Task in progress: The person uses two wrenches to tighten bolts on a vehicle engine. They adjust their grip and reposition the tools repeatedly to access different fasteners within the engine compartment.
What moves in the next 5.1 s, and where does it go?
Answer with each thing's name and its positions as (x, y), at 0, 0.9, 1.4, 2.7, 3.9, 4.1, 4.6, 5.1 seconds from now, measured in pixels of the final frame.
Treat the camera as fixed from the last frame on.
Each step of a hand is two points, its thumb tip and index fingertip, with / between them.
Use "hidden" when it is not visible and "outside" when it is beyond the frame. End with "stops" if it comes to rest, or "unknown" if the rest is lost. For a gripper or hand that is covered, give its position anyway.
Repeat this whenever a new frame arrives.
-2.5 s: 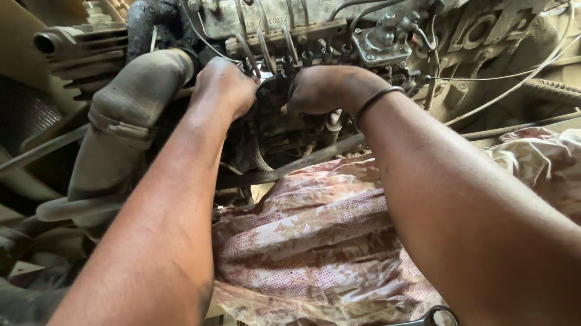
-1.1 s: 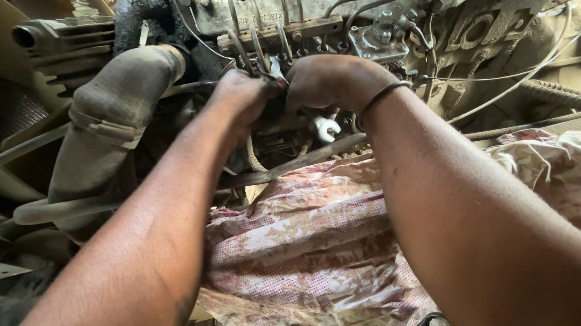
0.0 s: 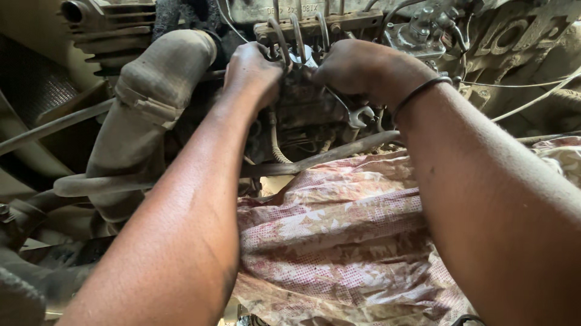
silver open-end wrench: (332, 91) (304, 103) (266, 62) (304, 104) (314, 99) (271, 73) (292, 112) (314, 95)
left hand: (276, 68)/(270, 59) (301, 81)/(303, 90) (278, 76)/(270, 56) (299, 73)/(306, 82) (299, 81)/(301, 89) (274, 73)/(273, 70) (291, 74)/(286, 86) (301, 67)/(303, 76)
right hand: (312, 80)/(329, 89) (307, 117)/(307, 121) (313, 112)/(326, 109) (313, 83)/(332, 94) (321, 88)/(330, 94) (314, 100)/(331, 93) (313, 101)/(329, 94) (331, 77)/(338, 82)

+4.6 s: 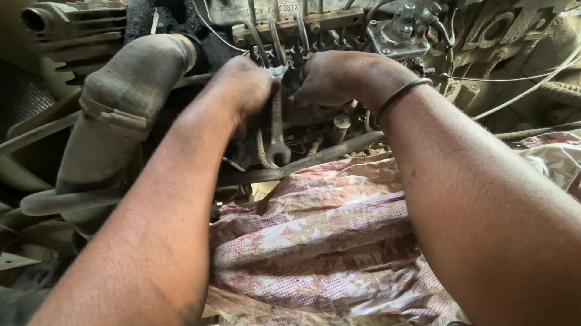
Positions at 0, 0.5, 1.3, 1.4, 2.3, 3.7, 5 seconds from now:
silver open-end wrench: (277, 113) (299, 95) (279, 109) (288, 106) (262, 90) (275, 105) (255, 101)
left hand: (274, 75)/(270, 87) (284, 67)/(287, 76) (275, 79)/(274, 82) (283, 81)/(284, 85) (270, 73)/(255, 78) (272, 77)/(268, 88) (254, 68)/(254, 72)
right hand: (297, 102)/(315, 93) (315, 76)/(323, 81) (302, 96)/(314, 97) (309, 91)/(313, 93) (293, 99)/(313, 94) (302, 75)/(310, 83) (296, 81)/(308, 85)

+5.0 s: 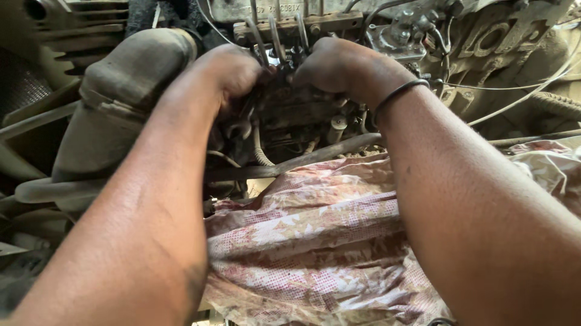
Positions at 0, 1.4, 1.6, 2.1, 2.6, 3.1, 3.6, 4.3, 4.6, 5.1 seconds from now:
silver open-end wrench: (254, 100) (301, 102) (300, 91) (296, 91) (290, 97) (272, 100) (254, 81) (271, 102) (248, 66) (247, 77)
left hand: (255, 66)/(255, 71) (287, 74)/(288, 88) (281, 70)/(287, 84) (286, 70)/(284, 82) (283, 75)/(283, 82) (281, 69)/(278, 75) (261, 76)/(260, 77) (267, 71)/(267, 76) (254, 66)/(249, 63) (255, 66)/(251, 76)
right hand: (296, 80)/(308, 85) (296, 102)/(303, 116) (298, 85)/(305, 100) (295, 83)/(301, 100) (285, 98)/(287, 116) (316, 96)/(323, 99) (300, 105)/(319, 103) (303, 97)/(311, 99) (296, 101)/(312, 99) (293, 105)/(308, 105)

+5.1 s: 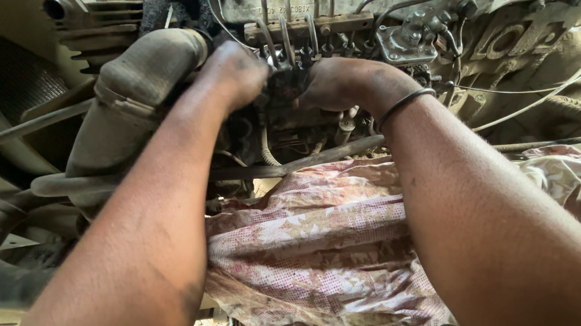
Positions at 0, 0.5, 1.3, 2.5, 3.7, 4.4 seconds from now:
silver open-end wrench: (254, 80) (296, 106) (259, 64) (279, 113) (255, 73) (304, 101)
left hand: (262, 69)/(258, 78) (290, 76)/(293, 85) (265, 68)/(255, 68) (277, 80)/(268, 92) (256, 74)/(257, 75) (291, 71)/(289, 85)
right hand: (300, 108)/(314, 108) (318, 96)/(317, 100) (311, 101)/(316, 98) (309, 103)/(313, 98) (311, 100)/(316, 96) (303, 98)/(309, 112)

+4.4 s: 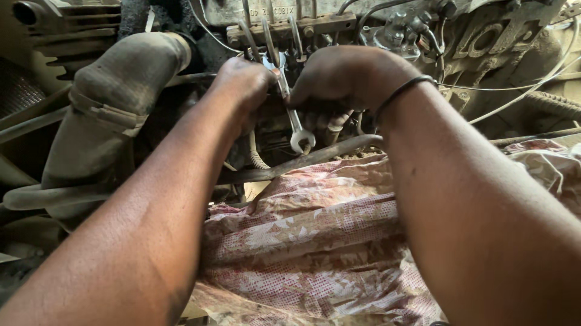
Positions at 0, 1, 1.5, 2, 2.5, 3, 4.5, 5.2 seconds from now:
silver open-end wrench: (290, 102) (249, 99) (243, 99) (296, 101) (241, 68) (251, 113) (270, 117) (240, 87)
left hand: (276, 72)/(274, 86) (252, 83)/(250, 86) (250, 94)/(245, 100) (284, 80)/(286, 89) (248, 74)/(239, 73) (259, 86)/(257, 93) (271, 88)/(267, 96) (242, 80)/(239, 85)
right hand: (288, 100)/(295, 114) (298, 93)/(313, 90) (295, 109)/(310, 105) (307, 84)/(319, 90) (298, 93)/(313, 92) (291, 101)/(311, 99) stops

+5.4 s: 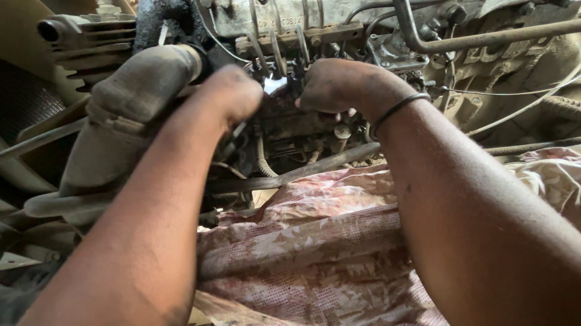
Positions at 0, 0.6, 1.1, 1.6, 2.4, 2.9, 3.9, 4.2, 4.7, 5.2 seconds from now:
silver open-end wrench: (250, 113) (299, 109) (248, 117) (290, 117) (303, 103) (259, 122) (322, 87) (321, 83) (323, 92) (323, 94)
left hand: (255, 93)/(256, 104) (281, 87)/(278, 102) (252, 96)/(252, 100) (283, 85)/(277, 103) (283, 81)/(280, 89) (264, 93)/(255, 96) (275, 92)/(267, 91) (282, 105)/(269, 105) (284, 96)/(282, 84) (287, 96)/(280, 94)
right hand: (301, 105)/(315, 102) (313, 96)/(322, 101) (306, 103)/(317, 102) (309, 99)/(322, 99) (295, 120)/(310, 120) (268, 108)/(271, 120) (307, 89)/(324, 85) (309, 81)/(325, 82) (304, 86)/(320, 90) (312, 74)/(314, 85)

